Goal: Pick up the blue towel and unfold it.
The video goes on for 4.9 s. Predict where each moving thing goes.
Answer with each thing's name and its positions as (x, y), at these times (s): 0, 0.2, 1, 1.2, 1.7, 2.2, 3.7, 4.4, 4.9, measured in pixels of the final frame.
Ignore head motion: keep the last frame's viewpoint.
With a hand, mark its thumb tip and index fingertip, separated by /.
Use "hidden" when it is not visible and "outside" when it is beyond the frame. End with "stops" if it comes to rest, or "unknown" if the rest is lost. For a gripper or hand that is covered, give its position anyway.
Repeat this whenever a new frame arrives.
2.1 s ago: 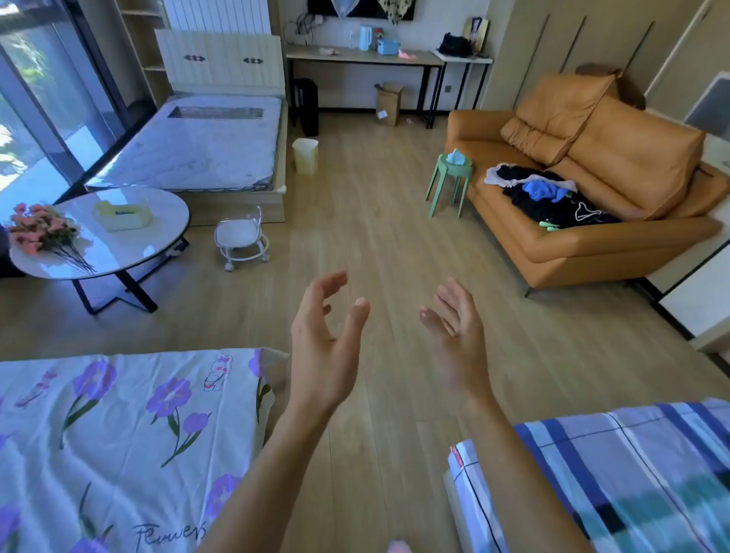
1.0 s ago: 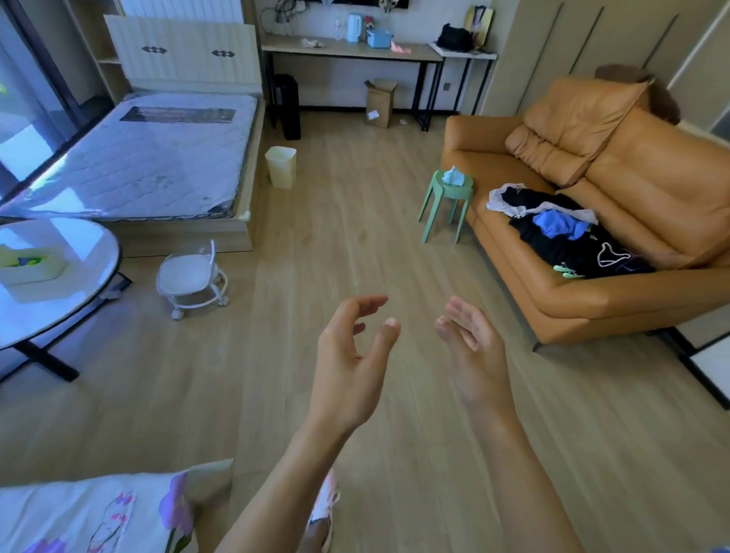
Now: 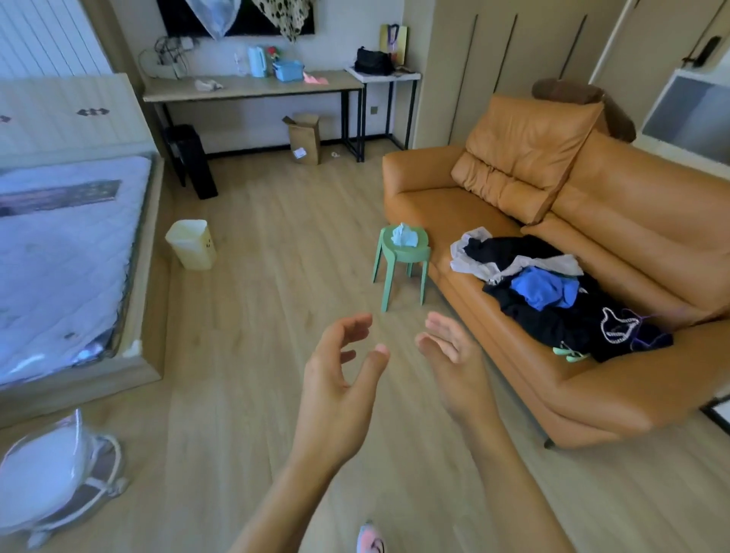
light blue towel: (404, 236) (404, 236) (404, 236) (404, 236) (404, 236) (404, 236) (345, 141) (294, 126) (277, 106)
left hand: (380, 347)/(376, 320) (393, 260)/(389, 247) (409, 147)/(409, 145) (411, 141)/(410, 139) (404, 149)/(401, 152) (395, 170)/(391, 173) (342, 101)/(341, 105) (288, 72)/(289, 77) (271, 56)/(273, 62)
right hand: (419, 334)/(426, 310) (424, 264)/(429, 248) (420, 181)/(426, 175) (412, 181)/(417, 179) (401, 201)/(407, 203) (394, 226)/(401, 229) (346, 85)/(340, 89) (308, 75)/(310, 74) (295, 64)/(296, 61)

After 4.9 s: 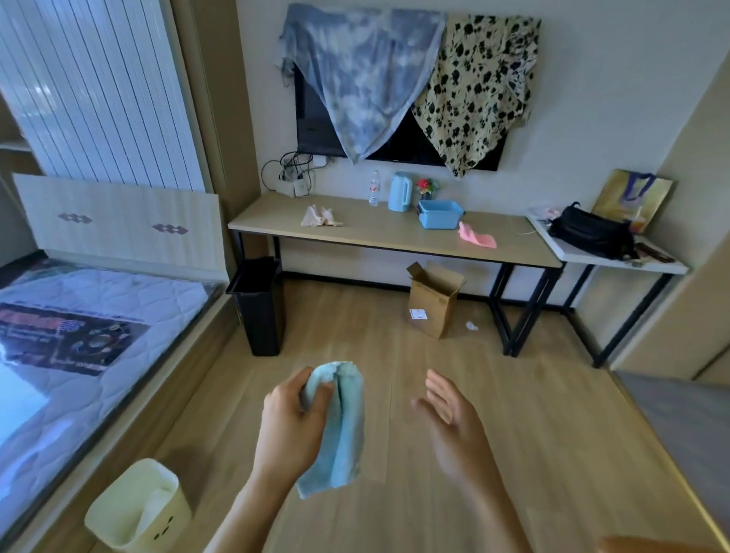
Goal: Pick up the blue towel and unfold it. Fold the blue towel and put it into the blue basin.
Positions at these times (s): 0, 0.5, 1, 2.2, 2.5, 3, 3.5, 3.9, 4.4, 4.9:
light blue towel: (336, 428) (366, 321) (366, 268) (381, 206) (379, 206) (382, 199) (382, 205) (381, 221) (379, 254) (377, 263)
left hand: (327, 377)/(330, 396) (358, 261)/(355, 272) (369, 212)/(366, 219) (385, 153)/(381, 158) (379, 151)/(378, 154) (368, 153)/(369, 155) (364, 163)/(365, 163) (363, 187)/(365, 189) (363, 214)/(363, 215) (358, 219)/(359, 218)
right hand: (412, 397)/(424, 368) (402, 271)/(410, 262) (401, 217)/(404, 212) (383, 165)/(388, 169) (386, 164)/(388, 166) (391, 166)/(394, 168) (402, 175)/(402, 174) (402, 195)/(399, 191) (400, 221)/(399, 221) (400, 224)/(399, 224)

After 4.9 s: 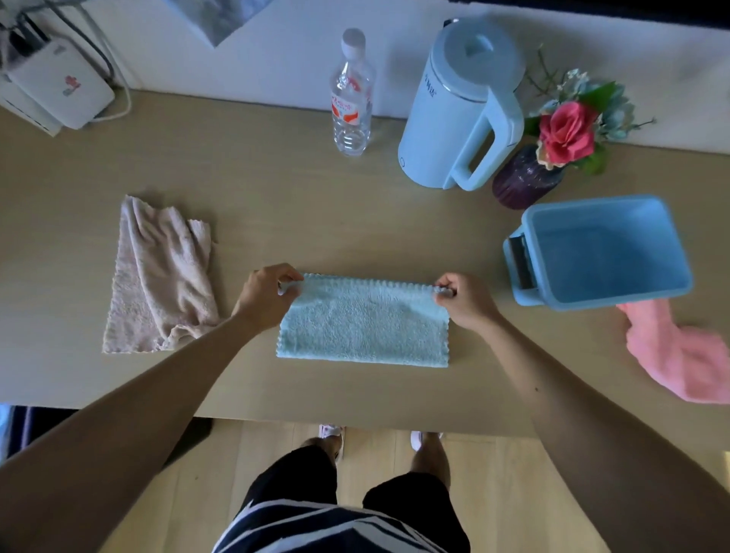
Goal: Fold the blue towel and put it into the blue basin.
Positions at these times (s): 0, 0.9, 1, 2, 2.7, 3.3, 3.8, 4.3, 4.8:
light blue towel: (365, 322) (375, 320) (374, 319) (377, 342) (377, 336) (384, 338) (383, 352) (537, 323) outside
left hand: (295, 289)/(300, 282) (342, 330)/(366, 312) (341, 360)/(368, 346) (359, 343)/(343, 346) (343, 338)/(335, 304) (372, 366)/(369, 308) (375, 337)/(373, 316) (533, 309)/(526, 267) (670, 257)/(667, 216)
right hand: (438, 296)/(436, 293) (400, 401)/(381, 368) (410, 399)/(387, 367) (398, 329)/(404, 325) (410, 304)/(415, 305) (386, 370)/(406, 327) (410, 383)/(447, 340) (555, 332)/(576, 283) outside

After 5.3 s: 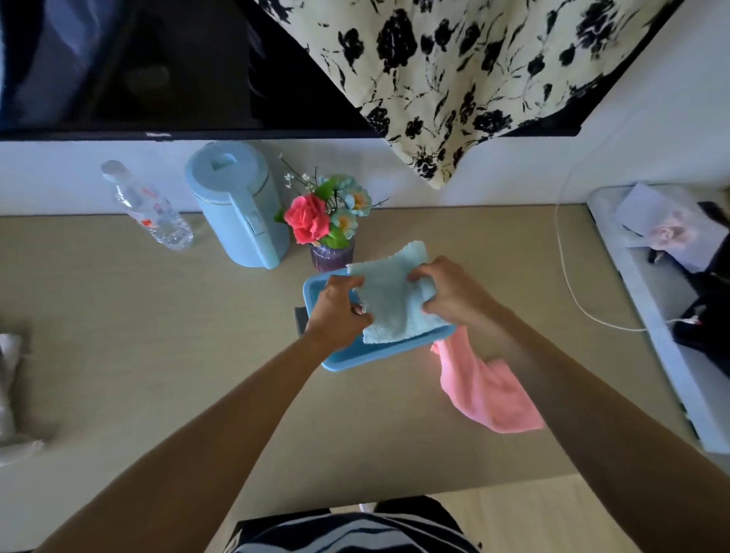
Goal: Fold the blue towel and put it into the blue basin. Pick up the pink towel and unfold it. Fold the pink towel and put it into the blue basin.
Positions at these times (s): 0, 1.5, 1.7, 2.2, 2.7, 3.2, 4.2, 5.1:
light blue towel: (395, 295) (388, 320) (391, 311) stops
pink towel: (485, 390) (485, 390) (485, 390) (489, 380) (437, 381) (287, 392) (9, 362) (63, 285)
left hand: (367, 313)/(361, 280) (373, 340)/(369, 302) (390, 317)/(377, 291) (452, 361)/(444, 339) (426, 409)/(425, 370) (269, 354)/(265, 305) outside outside
right hand: (428, 308)/(410, 278) (411, 311)/(397, 292) (400, 293)/(400, 268) (441, 410)/(463, 378) (445, 413)/(451, 392) (306, 370)/(298, 360) (84, 370)/(88, 331) (207, 263)/(201, 253)

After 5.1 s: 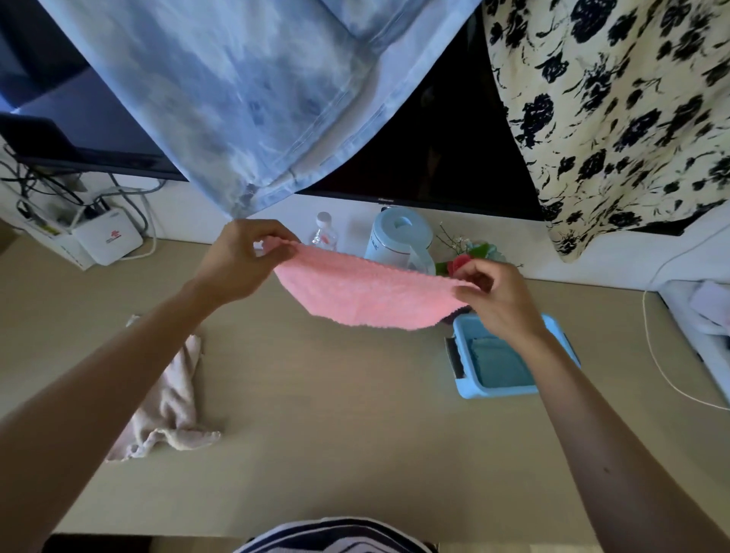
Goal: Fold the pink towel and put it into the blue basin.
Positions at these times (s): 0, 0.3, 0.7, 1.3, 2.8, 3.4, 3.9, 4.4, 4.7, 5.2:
pink towel: (371, 292) (340, 355) (333, 422) (334, 405) (339, 408) (331, 412) (317, 403) (313, 415) (312, 415) (309, 407)
left hand: (293, 248)/(299, 247) (266, 378)/(271, 375) (270, 435)/(274, 433) (276, 385)/(277, 386) (306, 432)/(307, 381) (361, 475)/(366, 458) (350, 464)/(349, 439) (316, 450)/(321, 442) (289, 423)/(294, 409) (282, 411)/(277, 405)
right hand: (456, 291)/(454, 283) (422, 396)/(414, 389) (406, 454)/(402, 459) (401, 386)/(399, 393) (383, 483)/(390, 435) (393, 458)/(395, 444) (374, 456)/(375, 447) (347, 466)/(347, 438) (338, 416)/(336, 400) (341, 411)/(337, 388)

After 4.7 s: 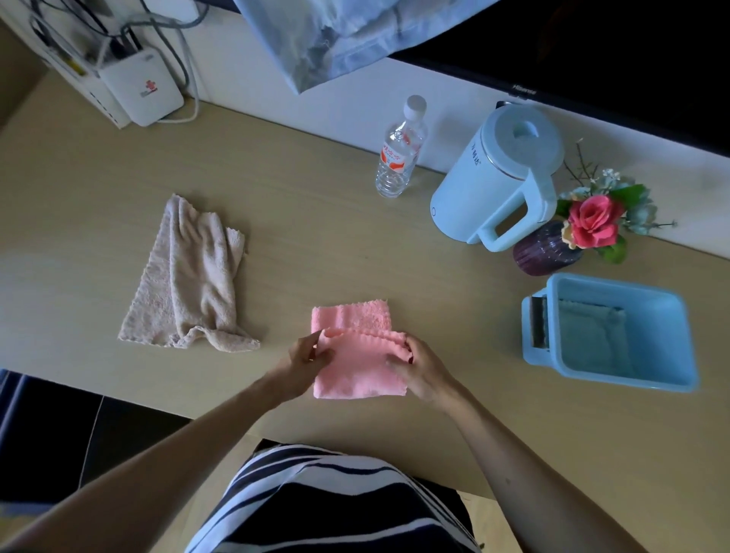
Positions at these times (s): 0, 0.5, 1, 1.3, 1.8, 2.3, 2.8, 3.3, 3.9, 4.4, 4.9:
pink towel: (358, 352) (356, 341) (350, 339) (354, 335) (352, 338) (360, 351) (481, 330) (667, 340) (619, 332) (603, 331) (590, 335)
left hand: (331, 350)/(338, 335) (325, 334)/(320, 327) (316, 347)/(308, 326) (341, 355)/(344, 326) (349, 366)/(334, 315) (350, 344)/(342, 329) (493, 339)/(468, 306) (639, 344)/(644, 278) (604, 350)/(604, 314) (592, 353)/(587, 317) (587, 363)/(578, 315)
right hand: (386, 356)/(385, 337) (388, 349)/(387, 323) (383, 336)/(390, 324) (367, 345)/(375, 316) (370, 367)/(381, 323) (394, 359)/(426, 317) (496, 351)/(537, 313) (695, 358)/outside (651, 345)/(635, 323) (640, 345)/(629, 308) (615, 338)/(602, 312)

